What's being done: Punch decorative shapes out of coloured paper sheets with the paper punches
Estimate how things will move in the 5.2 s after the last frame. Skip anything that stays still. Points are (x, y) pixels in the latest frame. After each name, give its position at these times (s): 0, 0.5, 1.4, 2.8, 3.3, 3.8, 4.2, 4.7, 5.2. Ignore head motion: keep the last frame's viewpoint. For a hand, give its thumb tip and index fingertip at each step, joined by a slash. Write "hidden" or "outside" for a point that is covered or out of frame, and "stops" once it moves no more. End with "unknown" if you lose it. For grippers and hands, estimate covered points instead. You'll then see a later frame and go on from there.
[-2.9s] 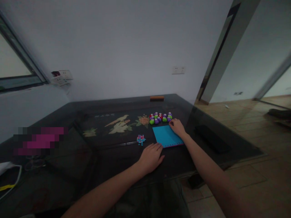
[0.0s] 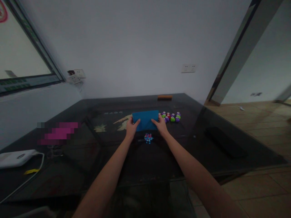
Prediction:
blue paper sheet: (145, 121) (147, 120) (147, 120) (147, 120) (146, 120) (151, 125) (148, 127) (137, 138) (135, 141)
left hand: (140, 120)/(137, 116) (140, 120)/(140, 117) (140, 120)/(138, 110) (142, 121)/(140, 118) (141, 121)/(139, 117) (146, 125)/(145, 120) (137, 120)/(135, 116) (129, 129)/(131, 124) (129, 130)/(131, 126)
right hand: (152, 119)/(153, 116) (152, 120)/(153, 116) (151, 122)/(152, 118) (151, 122)/(151, 119) (151, 121)/(151, 118) (159, 116)/(160, 116) (155, 119)/(156, 118) (145, 127)/(145, 126) (142, 130)/(144, 130)

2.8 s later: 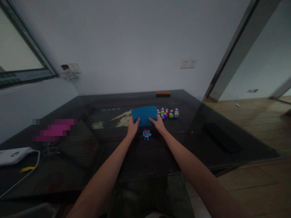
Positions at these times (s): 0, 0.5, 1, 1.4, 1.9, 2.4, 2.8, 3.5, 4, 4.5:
blue paper sheet: (145, 116) (145, 116) (150, 121) (147, 124) (134, 134) (133, 138) (131, 140) (124, 139) stops
left hand: (140, 118)/(138, 114) (139, 117)/(137, 113) (144, 121)/(143, 117) (135, 117)/(133, 112) (127, 125)/(129, 120) (127, 126)/(129, 122) (130, 127)/(133, 124) (126, 128)/(128, 127) stops
right hand: (149, 118)/(150, 115) (149, 117)/(150, 115) (157, 112)/(158, 112) (153, 116)/(154, 115) (143, 124)/(143, 123) (140, 126)/(142, 126) (137, 128)/(139, 128) (145, 119)/(146, 120) stops

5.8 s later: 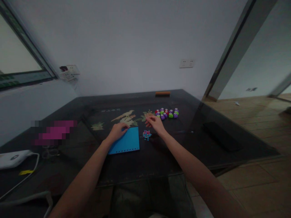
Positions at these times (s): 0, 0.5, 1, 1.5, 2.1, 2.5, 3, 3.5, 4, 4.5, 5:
bunch of colourful paper punches: (167, 114) (167, 114) (167, 113) (163, 113) (142, 115) (127, 118) (127, 120) (127, 120) (126, 121) (128, 120) (125, 122)
left hand: (126, 129)/(129, 129) (136, 122)/(138, 120) (168, 118)/(167, 110) (164, 117)/(164, 110) (142, 119)/(143, 111) (127, 123)/(128, 114) (128, 126)/(128, 115) (123, 125)/(123, 114) (124, 124)/(123, 116) (122, 116)/(124, 114) (154, 168)/(148, 169)
right hand: (146, 118)/(146, 120) (173, 107)/(173, 106) (169, 112)/(167, 109) (164, 113)/(163, 109) (142, 116)/(143, 111) (126, 121)/(128, 114) (127, 123)/(128, 115) (135, 111)/(133, 109) (130, 125)/(129, 117) (137, 123)/(135, 119) (152, 158)/(156, 160)

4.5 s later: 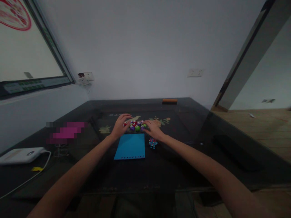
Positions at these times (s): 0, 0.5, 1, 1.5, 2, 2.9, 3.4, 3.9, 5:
left hand: (131, 122)/(132, 119) (160, 180)/(154, 180) (160, 178)/(154, 178) stops
right hand: (143, 130)/(142, 125) (158, 168)/(162, 171) (158, 168)/(161, 171) (159, 170)/(162, 173) stops

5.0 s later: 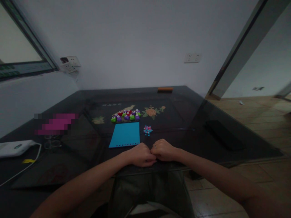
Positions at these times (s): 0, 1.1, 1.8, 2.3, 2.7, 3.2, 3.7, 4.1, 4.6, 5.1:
left hand: (155, 161)/(149, 161) (154, 161)/(149, 161) (154, 161)/(149, 161) (154, 161)/(149, 161) (154, 161)/(149, 161) (154, 161)/(149, 161) (155, 161)/(149, 161) (154, 161)/(149, 161) (152, 157)/(145, 158) (116, 123)/(117, 121)
right hand: (154, 155)/(156, 157) (154, 154)/(155, 156) (154, 154)/(155, 156) (153, 154)/(155, 156) (154, 154)/(155, 156) (154, 154)/(155, 156) (154, 155)/(155, 156) (153, 153)/(156, 155) (154, 146)/(156, 150) (140, 125)/(137, 120)

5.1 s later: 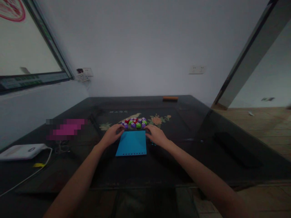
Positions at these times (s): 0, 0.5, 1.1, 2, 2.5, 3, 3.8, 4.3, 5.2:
blue paper sheet: (132, 143) (132, 143) (132, 143) (132, 142) (133, 141) (133, 140) (136, 128) (157, 118) (155, 120)
left hand: (123, 131)/(125, 129) (126, 139)/(127, 130) (126, 139)/(128, 130) (127, 139)/(127, 130) (126, 139)/(127, 130) (126, 139)/(126, 131) (126, 125)/(126, 122) (147, 124)/(145, 128) (145, 126)/(144, 129)
right hand: (147, 134)/(145, 129) (139, 137)/(142, 130) (138, 138)/(142, 130) (138, 138)/(141, 130) (139, 138)/(141, 130) (139, 139)/(142, 129) (145, 128)/(146, 130) (167, 120)/(166, 121) (165, 122)/(164, 123)

